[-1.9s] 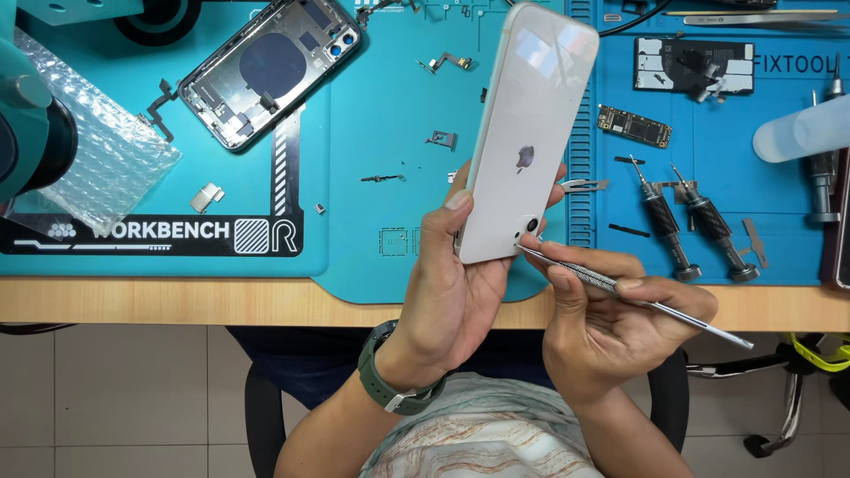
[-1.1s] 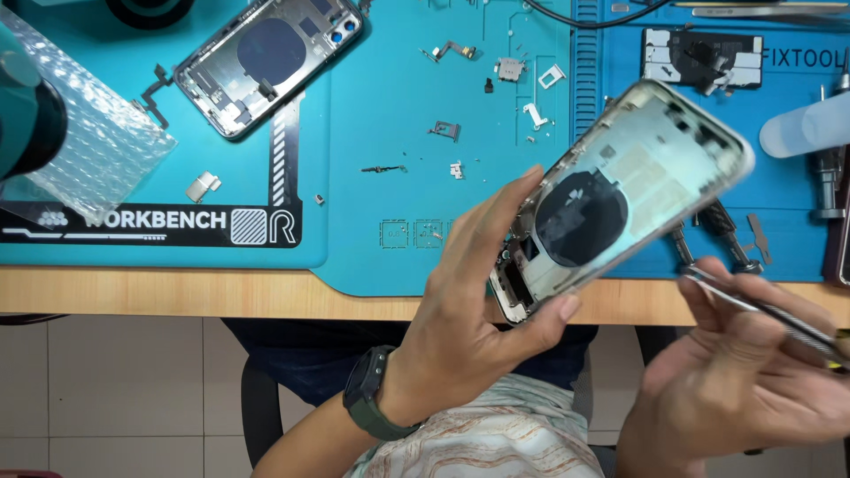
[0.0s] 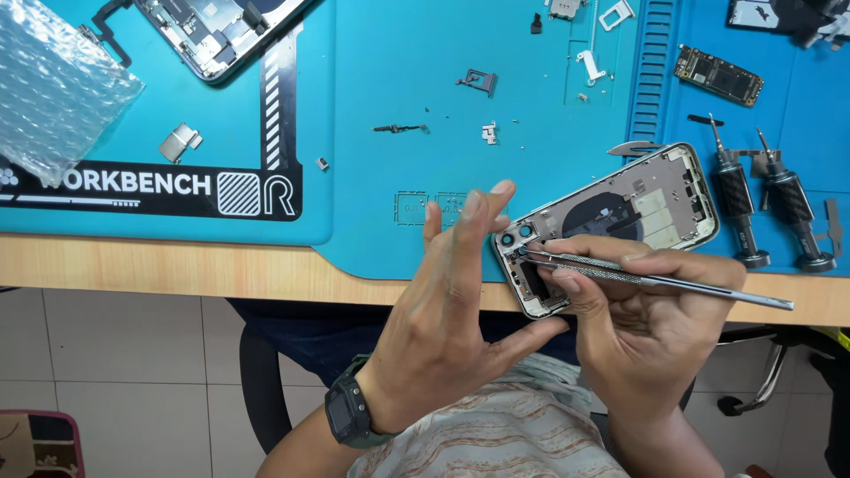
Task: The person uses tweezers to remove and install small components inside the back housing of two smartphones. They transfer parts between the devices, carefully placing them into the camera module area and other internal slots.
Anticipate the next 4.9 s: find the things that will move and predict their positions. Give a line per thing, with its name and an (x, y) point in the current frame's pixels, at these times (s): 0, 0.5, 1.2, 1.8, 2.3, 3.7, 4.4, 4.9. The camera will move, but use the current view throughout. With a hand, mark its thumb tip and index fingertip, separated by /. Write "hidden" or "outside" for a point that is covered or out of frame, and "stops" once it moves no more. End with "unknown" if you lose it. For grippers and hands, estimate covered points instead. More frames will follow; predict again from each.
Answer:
white phone back housing: (606, 228) (596, 230) (591, 238) (587, 255) (627, 241) (226, 160) (211, 172) (211, 168)
metal tweezers: (651, 280) (654, 274) (668, 261) (771, 229) outside outside outside (832, 235)
left hand: (568, 323)/(481, 211) (568, 325)/(483, 213) (574, 344)/(493, 222) (478, 258)/(408, 178) (614, 298)/(594, 151) (251, 228)/(148, 114) (218, 233)/(150, 116) (309, 30)/outside
right hand: (573, 272)/(626, 266) (569, 269)/(637, 261) (578, 257)/(648, 255) (716, 212)/(781, 215) outside/(828, 238) (818, 214)/outside outside (844, 227)/(824, 213)

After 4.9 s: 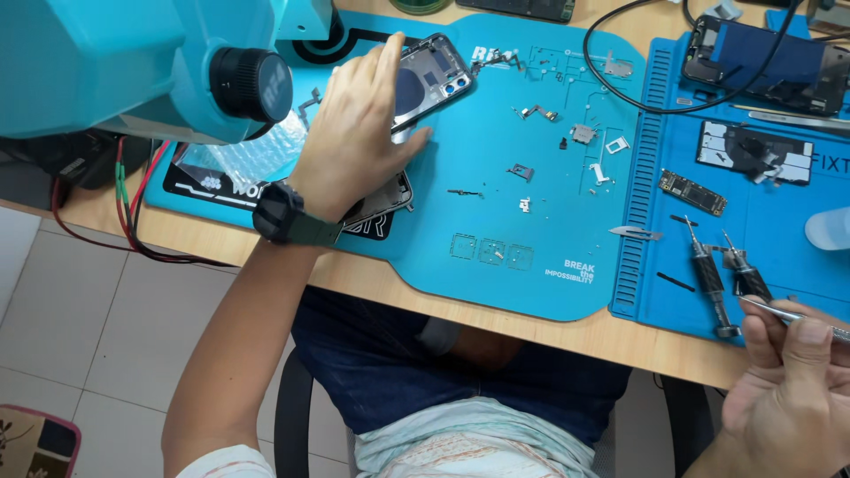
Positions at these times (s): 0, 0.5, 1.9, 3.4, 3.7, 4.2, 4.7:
black phone back housing: (402, 90) (410, 83) (600, 296) (595, 304) stops
metal tweezers: (810, 324) (826, 325) (758, 346) (649, 332) (644, 330) (646, 332) (649, 335)
left hand: (429, 128)/(400, 35) (422, 113)/(397, 21) (622, 356)/(521, 261) (557, 352)/(526, 314) (551, 346)/(532, 317) (550, 344)/(537, 308) (549, 345)/(535, 311)
right hand: (817, 317)/(803, 306) (809, 308)/(843, 313) (716, 326)/(761, 336) (582, 319)/(633, 320) (579, 316)/(630, 317) (581, 315)/(619, 321) (584, 317)/(626, 323)

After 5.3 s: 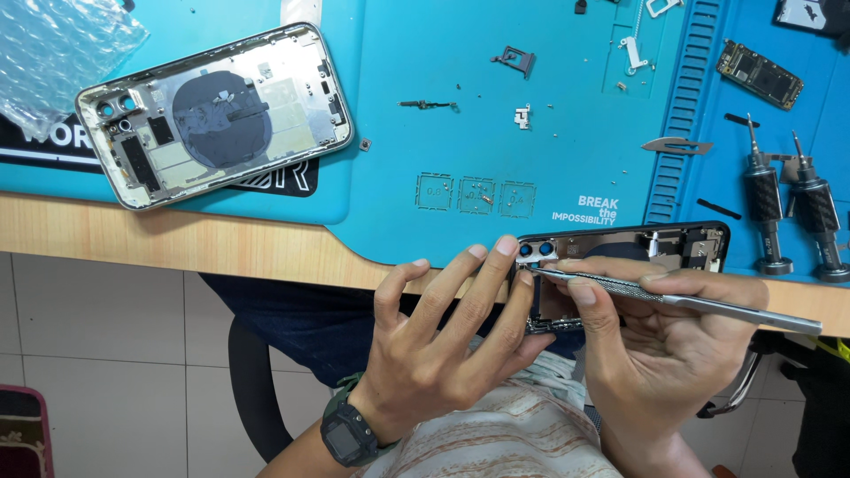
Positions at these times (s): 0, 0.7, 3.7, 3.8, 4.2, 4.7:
metal tweezers: (677, 300) (675, 304) hidden hidden (674, 429) (648, 419)
left hand: (554, 335)/(528, 279) (552, 335)/(528, 277) (381, 195)/(345, 162) (453, 282)/(388, 234) (578, 355)/(519, 256) (575, 361)/(513, 274)

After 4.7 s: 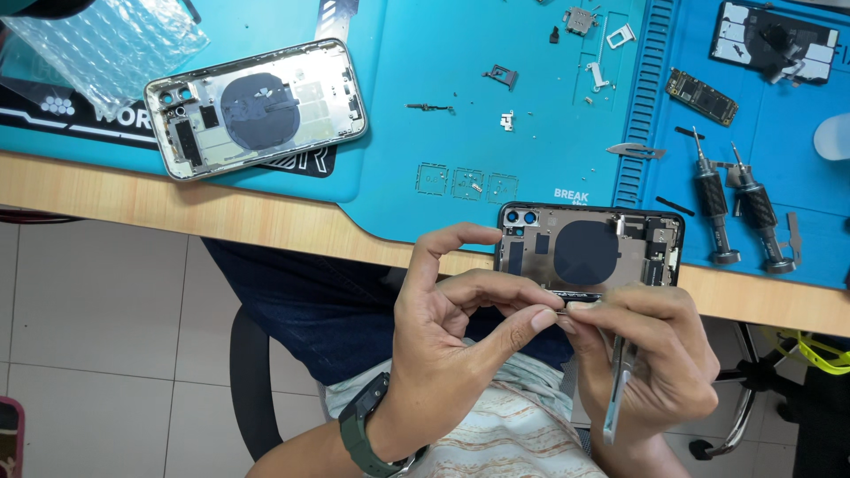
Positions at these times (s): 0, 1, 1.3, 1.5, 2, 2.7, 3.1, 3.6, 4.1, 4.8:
metal tweezers: (618, 378) (582, 391) (583, 384) (572, 324) (548, 311) (552, 305) (549, 299) (552, 295) (700, 328) (665, 272)
tiny metal phone component: (562, 311) (537, 288) (543, 283) (530, 247) (515, 233) (516, 233) (513, 231) (510, 230) (495, 215) (527, 220)
left hand: (549, 310)/(500, 241) (526, 293)/(510, 248) (514, 285)/(497, 260) (517, 288)/(492, 247) (514, 296)/(495, 234) (512, 294)/(493, 234) (510, 287)/(491, 239) (505, 287)/(492, 235) (502, 285)/(499, 245) (537, 286)/(515, 242)
right hand: (566, 309)/(583, 305) (547, 297)/(561, 284) (550, 282)/(564, 272) (540, 251)/(548, 244) (530, 241)/(532, 234) (531, 238)/(535, 239) (528, 234)/(530, 231) (525, 229)/(528, 230) (612, 257)/(621, 258) (612, 265)/(613, 254)

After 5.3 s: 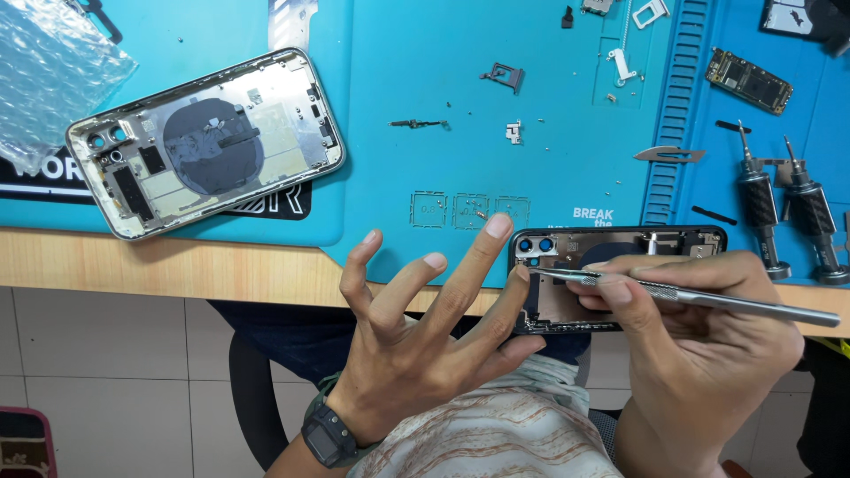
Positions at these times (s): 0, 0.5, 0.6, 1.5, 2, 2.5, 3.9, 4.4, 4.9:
metal tweezers: (684, 295) (675, 288) (675, 287) (674, 305) (708, 343) (654, 359) (664, 340) stops
right hand: (608, 261)/(638, 266) (601, 253)/(629, 263) (603, 253)/(633, 268) (602, 254)/(626, 280) (666, 298)/(715, 314) (589, 331)/(619, 307) (596, 306)/(644, 302) stops

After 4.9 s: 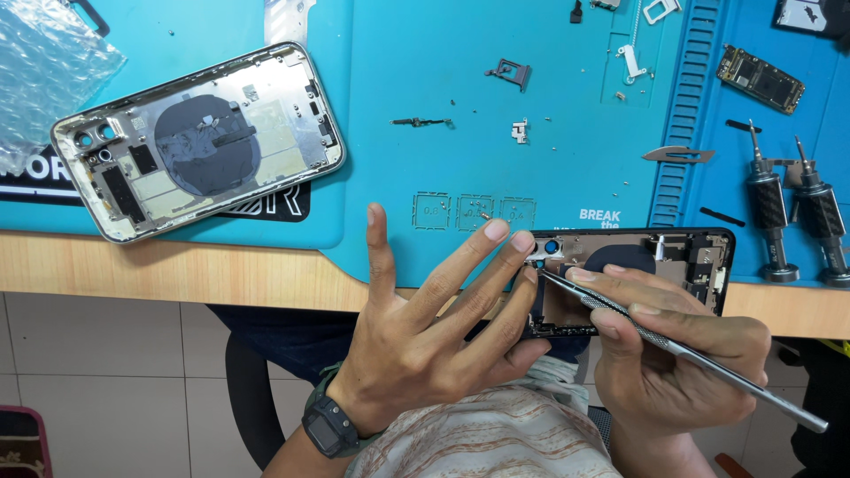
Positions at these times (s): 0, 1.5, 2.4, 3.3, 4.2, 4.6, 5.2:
metal tweezers: (676, 347) (688, 332) (691, 310) (692, 309) (698, 303) (697, 301) (698, 294)
left hand: (558, 342)/(535, 282) (558, 343)/(534, 280) (555, 338)/(528, 298) (560, 340)/(539, 284) stops
right hand: (604, 308)/(650, 305) (617, 282)/(641, 299) (623, 259)/(631, 286) (625, 258)/(628, 281) (623, 253)/(632, 275) (621, 251)/(645, 274) (620, 246)/(642, 271)

